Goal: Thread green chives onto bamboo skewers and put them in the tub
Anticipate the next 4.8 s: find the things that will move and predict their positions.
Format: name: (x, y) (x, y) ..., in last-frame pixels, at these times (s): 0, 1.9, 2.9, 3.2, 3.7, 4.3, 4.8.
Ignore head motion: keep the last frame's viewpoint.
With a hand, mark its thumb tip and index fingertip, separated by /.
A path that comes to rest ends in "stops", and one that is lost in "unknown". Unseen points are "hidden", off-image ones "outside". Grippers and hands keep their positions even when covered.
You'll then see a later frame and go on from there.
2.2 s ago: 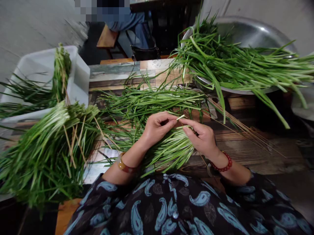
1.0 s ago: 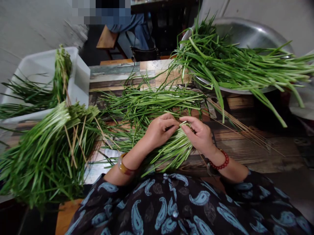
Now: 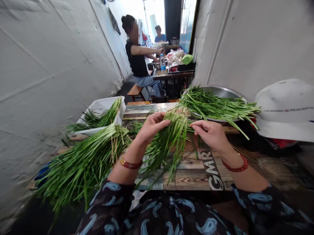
skewer of green chives: (172, 138) hidden (37, 142) (80, 151) (72, 156) (72, 156) hidden
small bunch of skewered chives: (105, 116) (105, 116) (105, 116) (105, 116) (105, 116) (118, 118) (119, 85)
left hand: (172, 122)/(171, 116) (95, 128)/(105, 116) (17, 177)/outside (84, 149)/(70, 139) (111, 138)/(109, 130) (111, 141)/(108, 132) (110, 141)/(108, 132)

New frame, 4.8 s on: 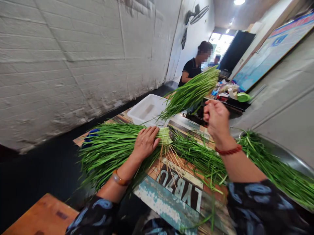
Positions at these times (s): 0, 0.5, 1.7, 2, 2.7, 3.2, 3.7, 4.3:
small bunch of skewered chives: (191, 93) hidden (211, 203) stops
left hand: (159, 139)/(160, 129) (160, 136)/(161, 127) (154, 148)/(151, 129) (159, 159)/(157, 134) (156, 150)/(156, 129) (156, 150)/(156, 129) (156, 150)/(155, 128) (156, 148)/(155, 127)

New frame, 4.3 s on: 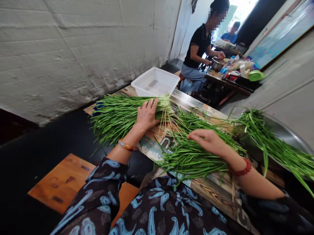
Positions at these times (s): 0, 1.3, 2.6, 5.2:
large bunch of skewered chives: (125, 116) (131, 117) (134, 115) (157, 79)
left hand: (158, 119)/(157, 99) (167, 130)/(171, 120) (129, 133)/(149, 132) unknown
right hand: (189, 137)/(185, 140) (176, 114)/(168, 126) (156, 133)/(158, 136) (161, 98)/(163, 95)

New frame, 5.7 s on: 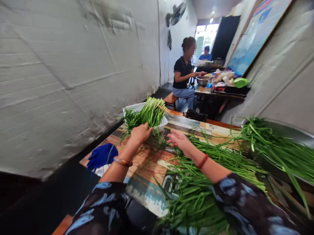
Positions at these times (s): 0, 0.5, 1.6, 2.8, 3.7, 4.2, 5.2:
small bunch of skewered chives: (209, 186) (209, 186) (209, 186) (209, 186) (209, 186) (207, 175) (207, 205)
left hand: (152, 129)/(148, 127) (160, 141)/(162, 131) unknown
right hand: (169, 136)/(169, 130) (229, 184)/(220, 173) (254, 213)/(236, 200) (222, 197)/(214, 190) (269, 213)/(273, 205) (271, 200)/(259, 185) outside/(280, 228)

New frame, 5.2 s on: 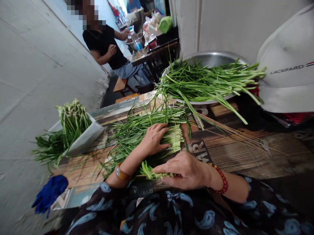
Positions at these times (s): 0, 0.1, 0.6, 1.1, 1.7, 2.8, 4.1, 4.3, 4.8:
small bunch of skewered chives: (153, 170) (154, 170) (158, 157) (161, 153) (165, 178) (160, 153) (161, 150) stops
left hand: (170, 146)/(170, 129) (169, 146)/(169, 132) (161, 142)/(163, 137) (149, 154)/(146, 146) (159, 134)/(162, 133) (147, 130)/(153, 131) (145, 131)/(148, 133) (145, 131)/(148, 133) (147, 132)/(148, 135)
right hand: (163, 180)/(152, 174) (163, 177)/(153, 170) (164, 153)/(164, 157) (168, 151)/(172, 154) (164, 190)/(166, 189) (161, 139)/(159, 138) stops

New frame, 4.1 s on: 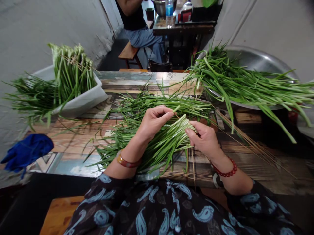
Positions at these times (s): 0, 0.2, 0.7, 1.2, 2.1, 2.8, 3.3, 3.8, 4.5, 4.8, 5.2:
single green chive: (174, 111) (174, 111) (174, 112) (179, 119) hidden hidden hidden hidden hidden hidden hidden
left hand: (176, 114)/(175, 117) (176, 114)/(175, 117) (176, 115)/(173, 119) (180, 121)/(177, 125) (182, 102)/(181, 102) (201, 98)/(196, 99) (177, 115)/(176, 116) (173, 118)/(173, 120) (173, 116)/(176, 120) stops
right hand: (185, 130)/(181, 126) (185, 130)/(181, 127) (185, 129)/(181, 126) (185, 128)/(180, 126) (183, 131)/(182, 133) (182, 129)/(182, 132) (185, 130)/(183, 130) (184, 131)/(182, 130) (183, 131)/(181, 131) (183, 131)/(180, 130) (184, 131)/(182, 133)

